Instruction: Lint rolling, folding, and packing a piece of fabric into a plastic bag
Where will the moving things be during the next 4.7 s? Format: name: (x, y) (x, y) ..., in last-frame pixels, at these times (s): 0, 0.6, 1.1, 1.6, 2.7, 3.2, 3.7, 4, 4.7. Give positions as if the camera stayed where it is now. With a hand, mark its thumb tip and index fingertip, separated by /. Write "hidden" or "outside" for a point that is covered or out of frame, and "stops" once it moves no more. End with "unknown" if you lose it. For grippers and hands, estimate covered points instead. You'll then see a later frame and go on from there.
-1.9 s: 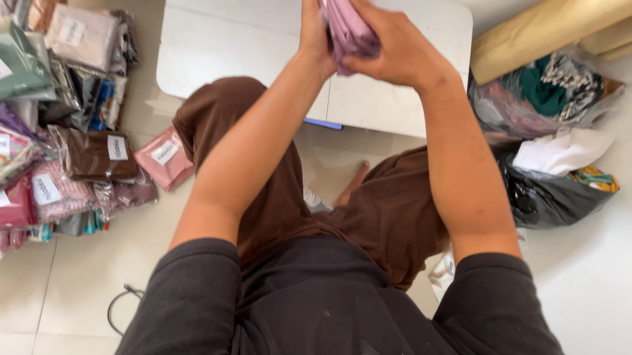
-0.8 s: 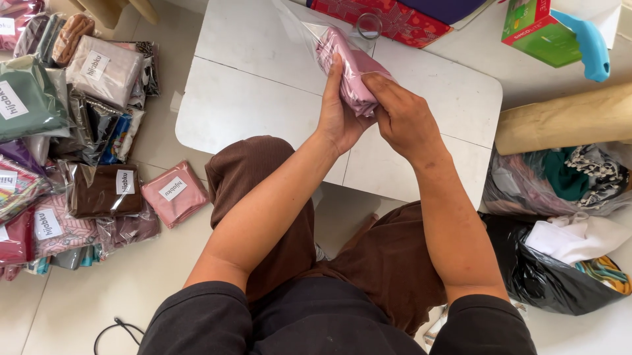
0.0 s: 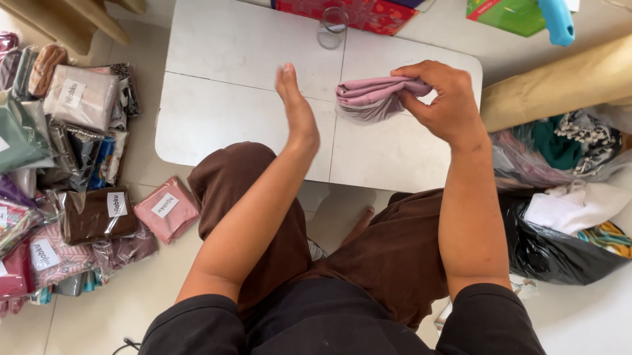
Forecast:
folded pink fabric: (378, 97) (395, 72) (394, 64) (397, 75) (381, 97) (373, 104) (377, 104) (376, 105) (370, 105)
clear plastic bag: (375, 106) (388, 86) (391, 77) (389, 94) (377, 106) (371, 112) (374, 112) (373, 112) (368, 110)
left hand: (287, 69)/(279, 69) (375, 102)/(364, 89) (373, 112)/(355, 77) (363, 93)/(361, 63) (356, 97)/(350, 86) (354, 94)/(350, 91) (356, 98)/(353, 94) (355, 94)/(352, 90) (353, 90)/(354, 85)
right hand: (400, 91)/(393, 75) (404, 123)/(429, 42) (403, 98)/(428, 61) (418, 92)/(415, 76) (409, 109)/(419, 97) (414, 107)/(420, 98) (416, 101)/(422, 95) (415, 101)/(422, 97) (408, 102)/(413, 99)

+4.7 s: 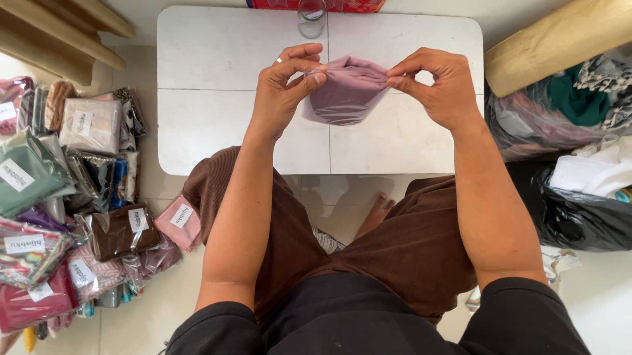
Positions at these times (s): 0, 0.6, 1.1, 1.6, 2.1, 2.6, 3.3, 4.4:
folded pink fabric: (346, 90) (342, 100) (336, 99) (339, 85) (343, 68) (348, 70) (292, 107) (286, 104)
clear plastic bag: (345, 95) (347, 91) (339, 86) (348, 69) (357, 56) (365, 56) (309, 110) (298, 105)
left hand: (324, 77)/(324, 71) (327, 76)/(328, 70) (324, 76)/(325, 74) (302, 77)/(264, 15) (297, 85)/(298, 56) (313, 91)/(307, 64) (300, 115)/(272, 76) (316, 114)/(302, 81)
right hand: (386, 79)/(390, 75) (384, 77)/(387, 72) (363, 117)/(367, 52) (362, 90)/(370, 73) (391, 72)/(390, 58) (389, 75)/(397, 59) (352, 197)/(355, 174) (311, 12)/(308, 13)

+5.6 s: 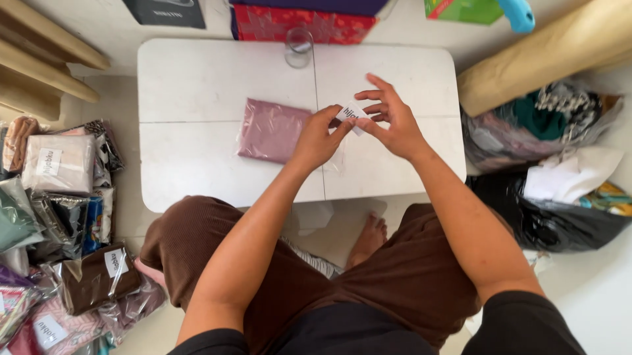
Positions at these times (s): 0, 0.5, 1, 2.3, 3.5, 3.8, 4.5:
folded pink fabric: (275, 131) (275, 131) (275, 131) (284, 134) (310, 118) (314, 116) (319, 119)
clear plastic bag: (291, 134) (295, 136) (302, 135) (296, 136) (319, 117) (321, 115) (327, 118)
white hijabku label: (352, 116) (383, 126) (353, 145) (328, 136) (348, 119) (340, 121) (329, 127)
left hand: (354, 123)/(352, 121) (343, 160)/(335, 152) (346, 149)/(341, 151) (289, 122)/(283, 113) (298, 118)/(275, 104) (306, 114)/(292, 104) (318, 115)/(310, 108)
right hand: (358, 123)/(371, 78) (388, 123)/(386, 119) (359, 142)/(358, 139) (325, 139)/(329, 135) (348, 126)/(353, 120) (347, 127)/(345, 124) (334, 130)/(332, 120)

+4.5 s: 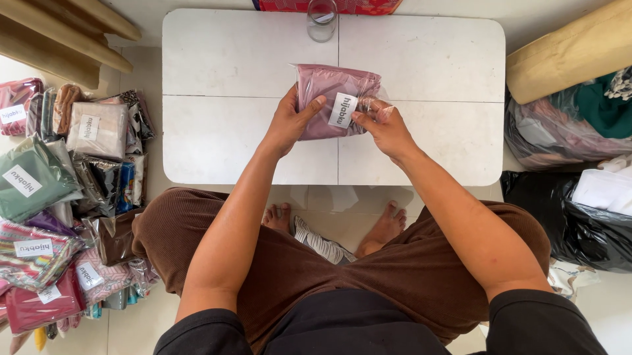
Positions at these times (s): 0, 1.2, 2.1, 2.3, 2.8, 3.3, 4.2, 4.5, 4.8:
folded pink fabric: (336, 101) (336, 101) (317, 75) (312, 72) (309, 77) (300, 58) (348, 117) (352, 119) (352, 120)
clear plastic bag: (342, 101) (340, 102) (348, 63) (345, 56) (342, 65) (320, 33) (350, 106) (353, 112) (354, 110)
white hijabku label: (343, 110) (347, 105) (322, 73) (314, 73) (306, 77) (290, 63) (343, 131) stops
left hand: (329, 96)/(323, 88) (336, 109)/(322, 91) (295, 84)/(292, 71) (288, 87)/(284, 72) (280, 90)/(283, 73) (270, 84)/(273, 61) (335, 103)/(335, 93) (339, 119)/(336, 94) (334, 104)/(333, 99)
right hand: (348, 114)/(347, 102) (343, 123)/(352, 105) (431, 61)/(435, 37) (467, 59)/(435, 33) (436, 75)/(427, 49) (390, 106)/(372, 42) (369, 118)/(369, 98) (381, 119)/(381, 104) (387, 110)/(390, 100)

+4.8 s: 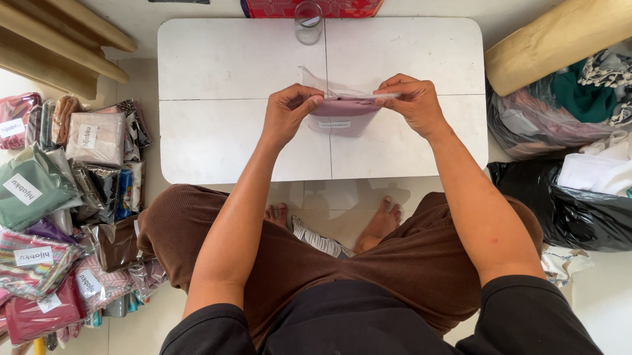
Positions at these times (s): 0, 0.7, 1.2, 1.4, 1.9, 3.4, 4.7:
folded pink fabric: (343, 114) (346, 115) (346, 114) (347, 112) (346, 107) (342, 119) (100, 216)
clear plastic bag: (344, 104) (346, 96) (347, 105) (347, 111) (346, 107) (342, 119) (100, 216)
white hijabku label: (336, 124) (338, 127) (338, 125) (346, 124) (342, 109) (342, 116) (99, 220)
left hand: (324, 99)/(323, 94) (319, 89)/(277, 51) (326, 112)/(321, 85) (337, 135)/(327, 106) (332, 114)/(317, 118) (340, 129)/(336, 96) (97, 237)/(79, 236)
right hand: (375, 102)/(377, 92) (381, 93)/(400, 72) (365, 117)/(369, 94) (360, 132)/(369, 90) (366, 100)/(371, 115) (339, 115)/(347, 89) (324, 108)/(326, 78)

